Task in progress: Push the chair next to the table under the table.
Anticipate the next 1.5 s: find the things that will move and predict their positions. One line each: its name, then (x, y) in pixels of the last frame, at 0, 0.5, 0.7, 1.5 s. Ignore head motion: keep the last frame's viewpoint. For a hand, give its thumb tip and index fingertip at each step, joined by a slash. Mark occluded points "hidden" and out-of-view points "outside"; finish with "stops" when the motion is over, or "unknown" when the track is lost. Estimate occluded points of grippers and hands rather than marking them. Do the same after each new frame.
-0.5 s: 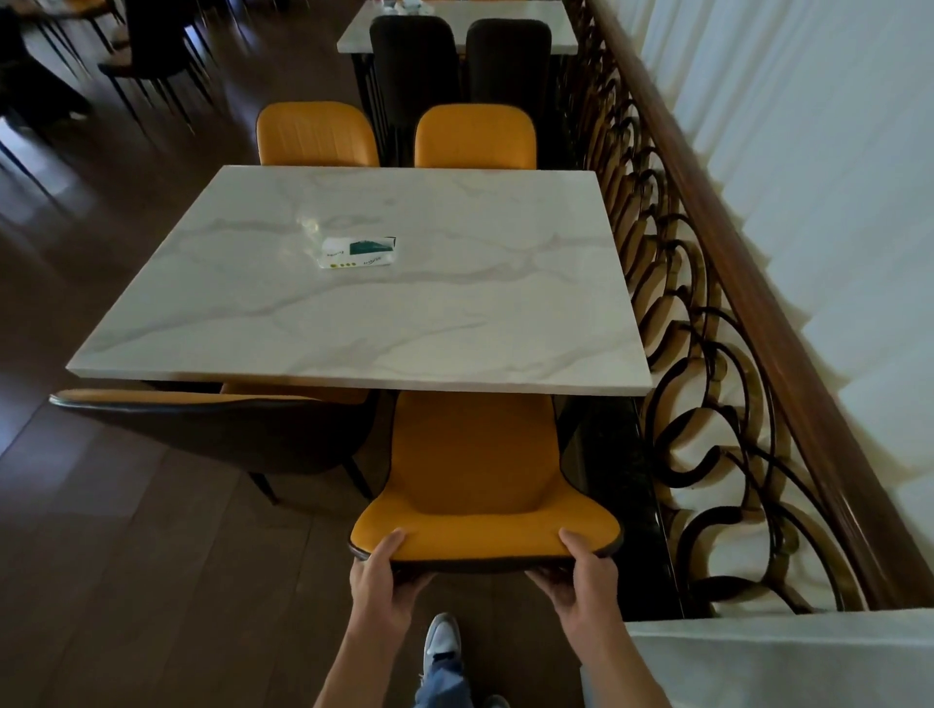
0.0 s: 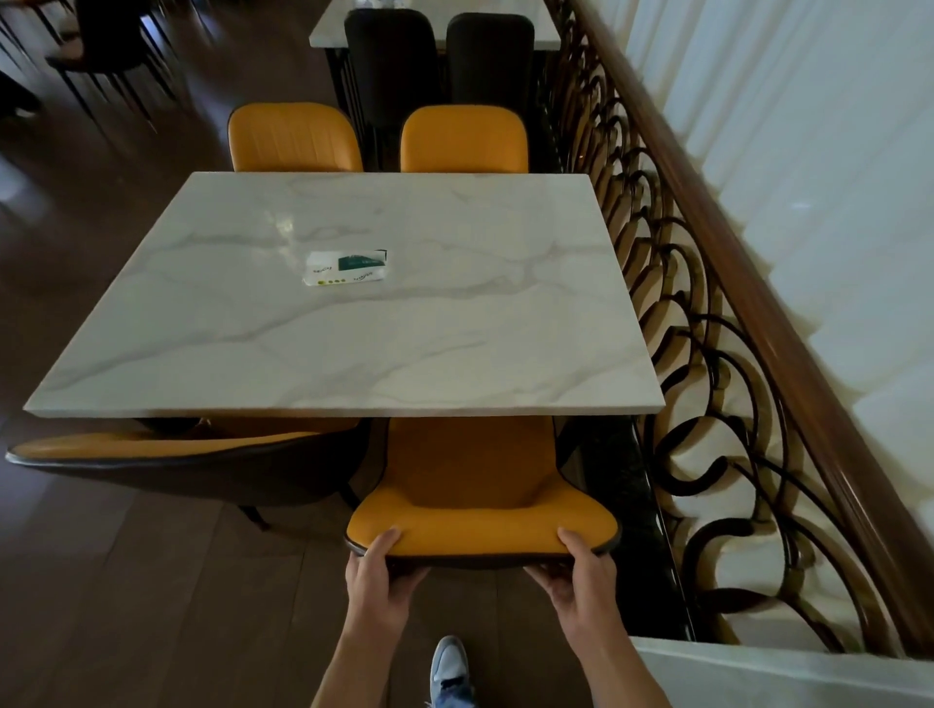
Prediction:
orange padded chair: (480, 515) (466, 477) (466, 460) (472, 445)
left hand: (403, 531)/(386, 530) (392, 486)/(374, 486) (397, 466)/(377, 468) (403, 446)/(384, 451)
right hand: (555, 531)/(573, 520) (537, 494)/(551, 488) (536, 472)/(545, 470) (539, 448)/(545, 453)

